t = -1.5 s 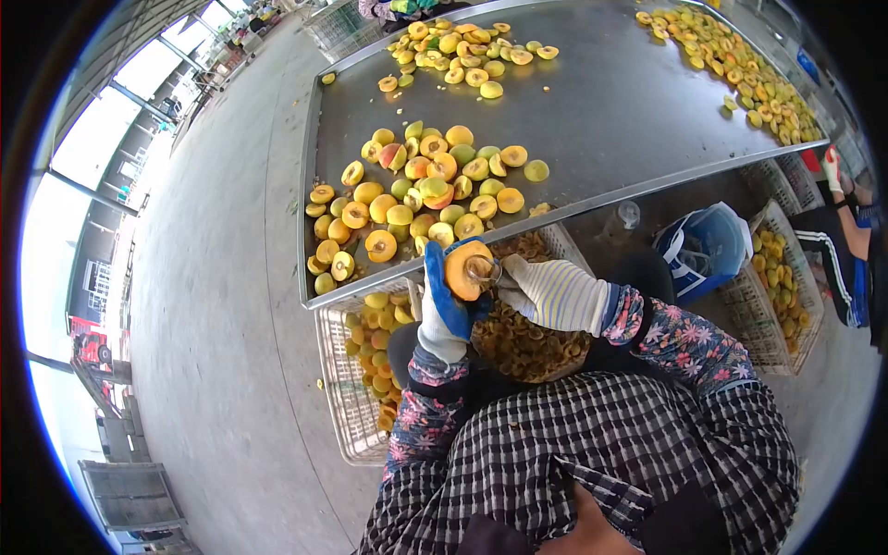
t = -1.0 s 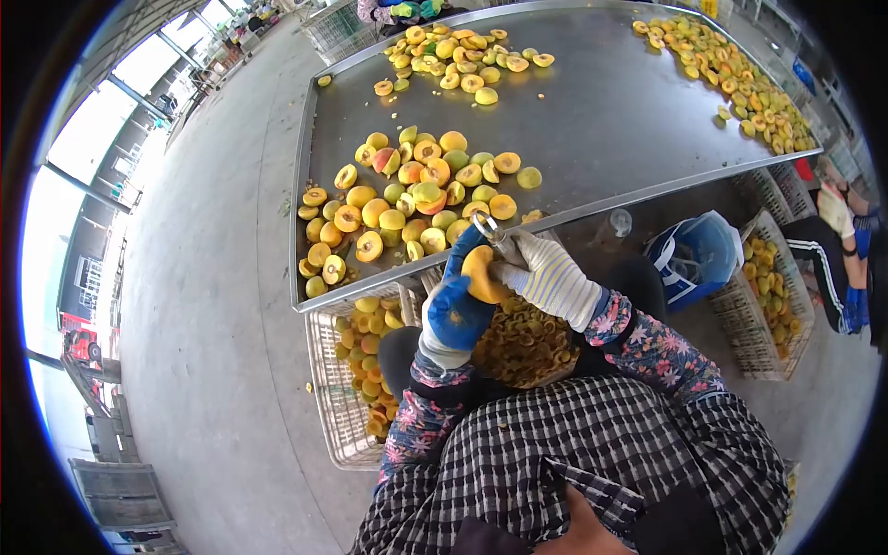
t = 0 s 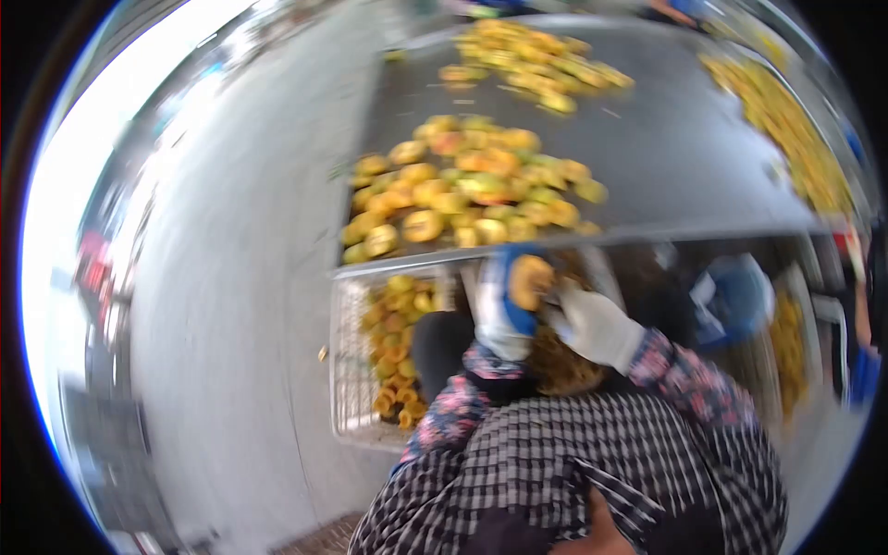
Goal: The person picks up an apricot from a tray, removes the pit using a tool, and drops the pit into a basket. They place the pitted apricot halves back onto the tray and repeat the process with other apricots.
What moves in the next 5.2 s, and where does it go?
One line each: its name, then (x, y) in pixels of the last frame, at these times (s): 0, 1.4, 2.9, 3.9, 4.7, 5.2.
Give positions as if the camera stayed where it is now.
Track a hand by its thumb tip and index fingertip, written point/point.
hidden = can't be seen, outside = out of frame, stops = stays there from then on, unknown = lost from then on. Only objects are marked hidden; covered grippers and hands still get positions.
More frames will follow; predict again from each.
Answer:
metal pitting tool: (549, 296) (562, 296) (567, 330) (486, 251) (513, 269) (530, 275)
orange apricot half: (529, 282) (550, 281) hidden hidden hidden hidden
orange apricot half: hidden hidden hidden (456, 251) (494, 249) (512, 257)
left hand: (537, 270)/(544, 273) (560, 268)/(563, 256) (438, 220)/(410, 211) (441, 246)/(434, 216) (467, 232)/(488, 218) (484, 231)/(504, 228)
right hand: (551, 313)/(560, 298) (568, 290)/(561, 323) (576, 347)/(571, 314) (498, 279)/(495, 250) (514, 286)/(513, 275) (525, 291)/(526, 272)

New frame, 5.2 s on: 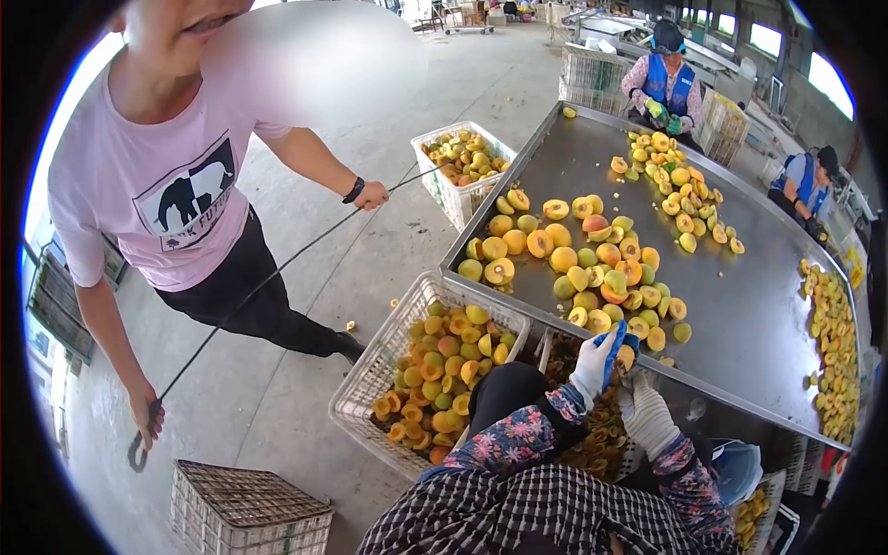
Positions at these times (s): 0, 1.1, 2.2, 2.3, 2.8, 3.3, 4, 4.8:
metal pitting tool: (629, 380) (632, 396) (648, 417) (651, 415) (641, 432) (633, 432) (651, 406) (650, 378)
orange apricot half: (623, 358) (636, 373) (653, 386) (652, 381) (556, 308) hidden hidden hidden
yellow apricot half: (591, 319) (591, 319) (591, 319) (591, 319) (591, 319) (602, 313) (620, 301) (663, 368)
left hand: (615, 326)/(629, 331) (639, 357)/(646, 339) (653, 349)/(660, 360) (652, 342)/(659, 354) (561, 263)/(566, 271) (591, 327)/(595, 308) (618, 284)/(627, 282) (651, 336)/(663, 350)
right hand: (621, 391)/(624, 376) (630, 403)/(620, 407) (648, 432)/(641, 418) (650, 435)/(642, 426) (643, 449)/(646, 422) (637, 447)/(638, 421) (648, 429)/(658, 399) (653, 394)/(664, 376)

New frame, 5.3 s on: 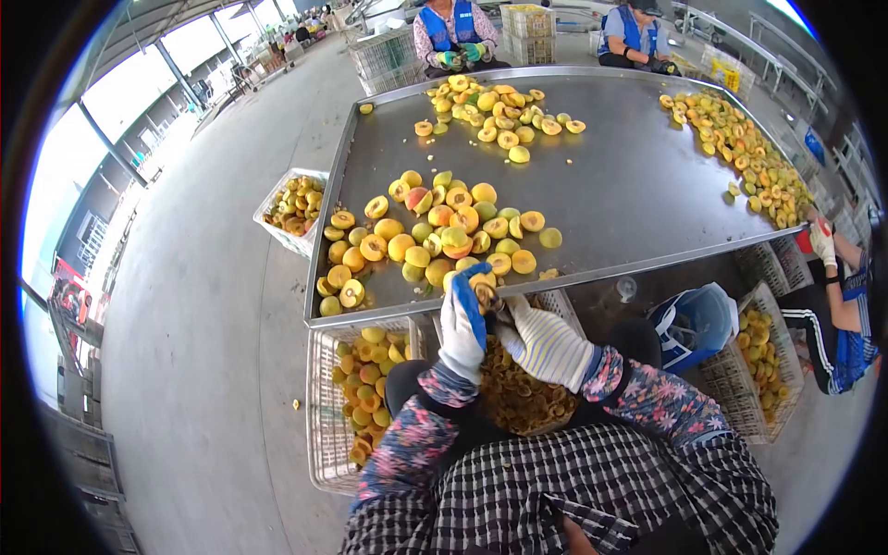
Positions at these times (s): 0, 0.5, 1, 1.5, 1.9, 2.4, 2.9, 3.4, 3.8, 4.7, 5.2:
metal pitting tool: (497, 308) (493, 314) (496, 322) (523, 334) (543, 341) (530, 349) (532, 334) (511, 310) (505, 323) (506, 333) (506, 340)
yellow apricot half: (481, 289) (474, 301) (488, 310) (528, 326) hidden hidden hidden hidden hidden hidden hidden
yellow apricot half: (453, 283) (453, 283) (453, 283) (453, 283) (453, 283) (456, 273) (459, 261) (486, 302) (493, 315) (495, 316) (495, 323)
left hand: (455, 283)/(485, 270) (438, 289)/(481, 277) (464, 265)/(492, 293) (485, 280)/(515, 291) (382, 275)/(395, 287) (475, 283)/(455, 266) (450, 250)/(452, 246) (442, 270)/(486, 263) (457, 281)/(502, 279) (477, 297)/(477, 283) (463, 287)/(494, 299)
right hand: (500, 335)/(504, 311) (494, 340)/(488, 316) (507, 331)/(501, 345) (536, 339)/(531, 357) (548, 357)/(549, 352) (537, 364)/(540, 353) (544, 341)/(539, 337) (519, 333)/(523, 308) (513, 344)/(521, 324) (516, 351)/(520, 337) (508, 361)/(506, 343)

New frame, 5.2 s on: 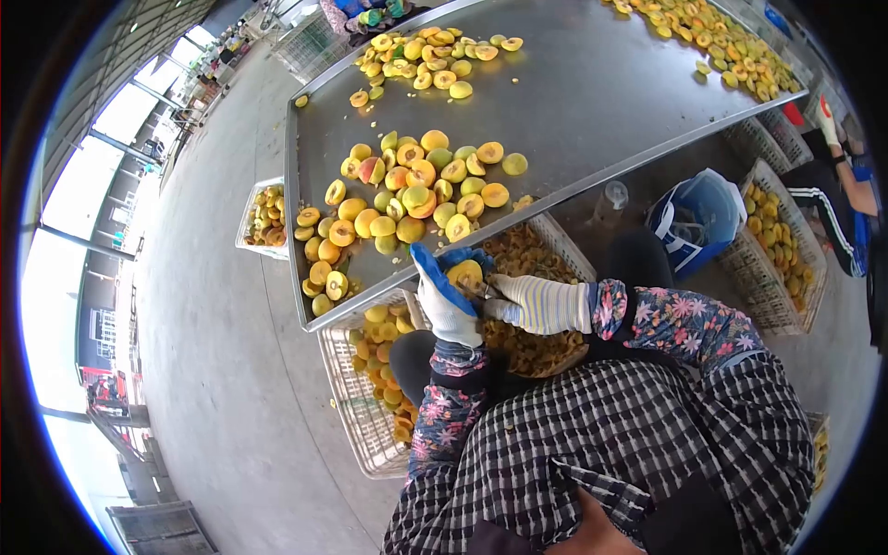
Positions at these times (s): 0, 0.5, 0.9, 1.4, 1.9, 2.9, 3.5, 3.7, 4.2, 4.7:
metal pitting tool: (484, 291) (491, 290) (496, 283) (515, 314) (536, 313) (484, 271) (487, 275) stops
yellow apricot half: (465, 277) (477, 275) (486, 270) (469, 271) hidden hidden hidden hidden hidden hidden
yellow-green apricot half: (458, 228) (458, 228) (458, 228) (458, 228) (458, 228) (463, 261) (470, 265) stops
left hand: (419, 251)/(459, 252) (438, 240)/(471, 252) (450, 233)/(476, 241) (429, 247)/(454, 248) (415, 233)/(406, 239) (409, 256)/(453, 233) (471, 261)/(449, 236) (483, 271)/(447, 233) (437, 252)/(456, 245) (437, 255)/(454, 247)
right hand: (492, 313)/(487, 294) (497, 305)/(497, 315) (504, 296)/(509, 315) (530, 325)/(530, 306) (542, 323)/(548, 302) (497, 286)/(500, 263) (505, 288)/(507, 266) (502, 284)/(502, 262) (504, 292)/(506, 267) (501, 294)/(502, 268)

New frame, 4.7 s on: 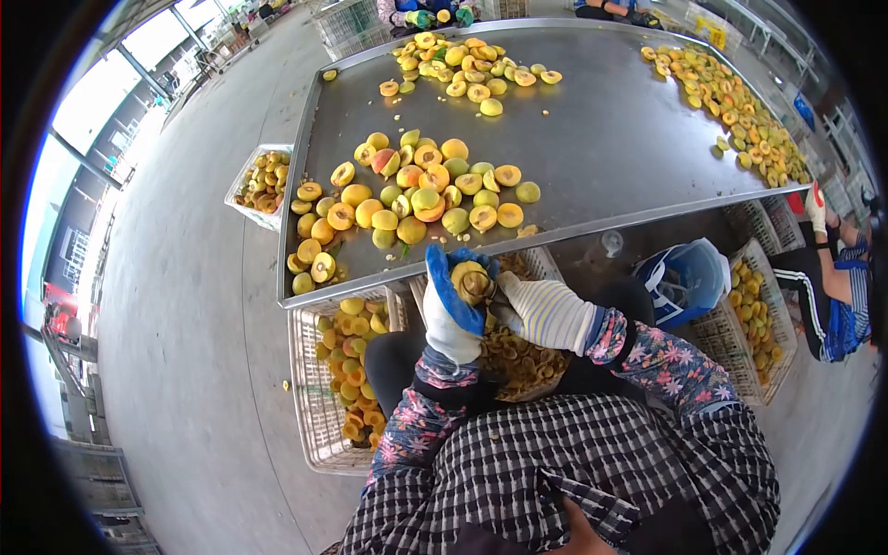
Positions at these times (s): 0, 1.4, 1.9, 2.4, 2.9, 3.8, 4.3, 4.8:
metal pitting tool: (491, 293) (494, 299) (488, 294) (486, 289) (487, 308) (526, 330) (528, 312) (539, 270)
yellow-green apricot half: (469, 280) (474, 285) (471, 275) (471, 270) (483, 289) (368, 289) hidden hidden
yellow apricot half: (483, 218) (483, 218) (483, 218) (483, 218) (483, 218) (483, 218) (486, 200) (465, 219)
left hand: (450, 259)/(466, 256) (443, 246)/(480, 259) (436, 263)/(466, 250) (429, 258)/(464, 247) (460, 244)/(488, 267) (360, 262)/(363, 256) (494, 214)/(472, 205) (465, 208)/(462, 194)
right hand: (499, 312)/(505, 287) (496, 316)/(501, 300) (489, 315)/(492, 299) (488, 309)/(491, 287) (488, 331)/(481, 316) (524, 332)/(529, 321) (541, 328)/(533, 312) (541, 298)/(540, 277)

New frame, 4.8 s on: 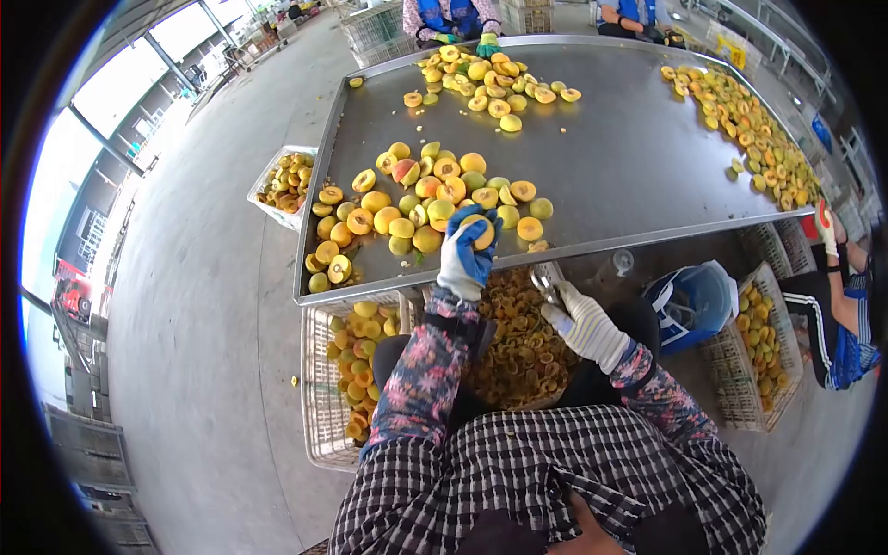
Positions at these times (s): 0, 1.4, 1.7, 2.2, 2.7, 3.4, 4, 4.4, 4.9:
metal pitting tool: (547, 284) (508, 284) (498, 299) (488, 313) (487, 314) (487, 309) (498, 311) (504, 306) (514, 331)
yellow apricot half: (477, 232) (478, 288) (480, 294) (471, 299) (472, 304) (473, 294) (486, 304) (496, 297) (406, 294)
left hand: (479, 222)/(477, 208) (477, 279)/(483, 259) (490, 288)/(484, 263) (470, 285)/(477, 277) (445, 276)/(476, 280) (444, 269)/(475, 269) (483, 283)/(491, 259) (475, 254)/(502, 273) (390, 256)/(412, 268)
right hand: (546, 312)/(547, 292) (511, 308)/(519, 287) (502, 320)/(516, 299) (491, 331)/(501, 312) (493, 332)/(501, 313) (487, 325)/(492, 314) (501, 319)/(501, 330) (503, 321)/(500, 328) (523, 345)/(525, 329)

